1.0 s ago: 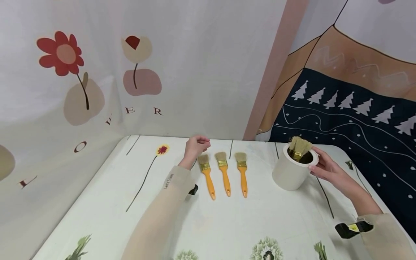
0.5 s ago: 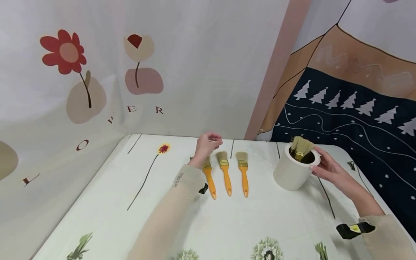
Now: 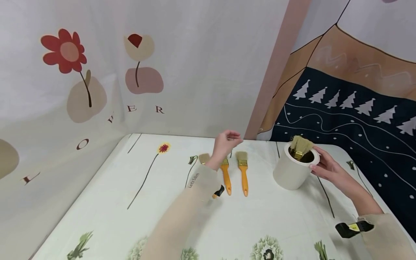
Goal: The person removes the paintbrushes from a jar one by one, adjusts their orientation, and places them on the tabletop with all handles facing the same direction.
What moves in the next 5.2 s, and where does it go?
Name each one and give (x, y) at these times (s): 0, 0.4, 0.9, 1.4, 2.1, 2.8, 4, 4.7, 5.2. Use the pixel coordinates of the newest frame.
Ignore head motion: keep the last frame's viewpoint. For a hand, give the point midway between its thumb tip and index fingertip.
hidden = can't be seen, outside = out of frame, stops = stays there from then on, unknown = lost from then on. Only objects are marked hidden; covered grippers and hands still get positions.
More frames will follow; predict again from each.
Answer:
orange-handled paintbrush: hidden hidden hidden (305, 148) (304, 146) (302, 147) (274, 130) (215, 142) (195, 149)
left hand: (236, 138) (268, 137) (293, 146) (299, 152) (301, 152) (295, 144) (259, 119) (199, 132) (180, 136)

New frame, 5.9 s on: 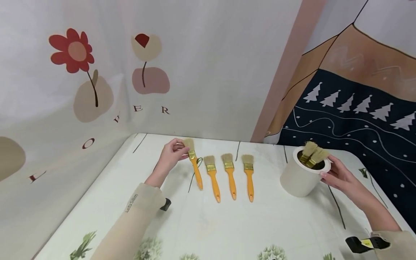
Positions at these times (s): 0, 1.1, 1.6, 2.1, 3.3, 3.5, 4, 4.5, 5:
orange-handled paintbrush: (194, 163) (197, 181) stops
left hand: (182, 147) (187, 165) (184, 157) (196, 144) (248, 134) (256, 135) (282, 141) (303, 147) (309, 151)

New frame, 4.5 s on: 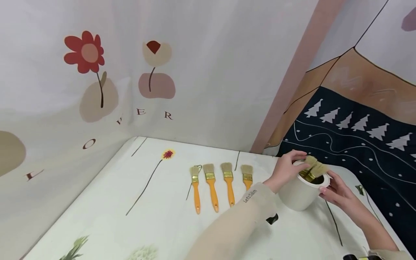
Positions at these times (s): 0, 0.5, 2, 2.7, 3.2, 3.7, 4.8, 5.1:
orange-handled paintbrush: (306, 170) (310, 173) (289, 150) (211, 162) (188, 180) (187, 188) (194, 196) (194, 196)
left hand: (304, 160) (309, 164) (276, 126) (194, 140) (170, 155) (169, 164) (172, 166) (172, 160)

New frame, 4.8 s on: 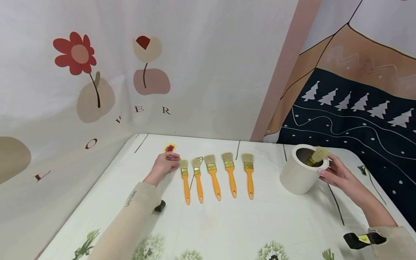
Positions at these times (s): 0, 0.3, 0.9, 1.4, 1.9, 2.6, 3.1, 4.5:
left hand: (173, 160) (173, 155) (188, 143) (208, 142) (223, 142) (250, 142) (280, 142) (319, 155)

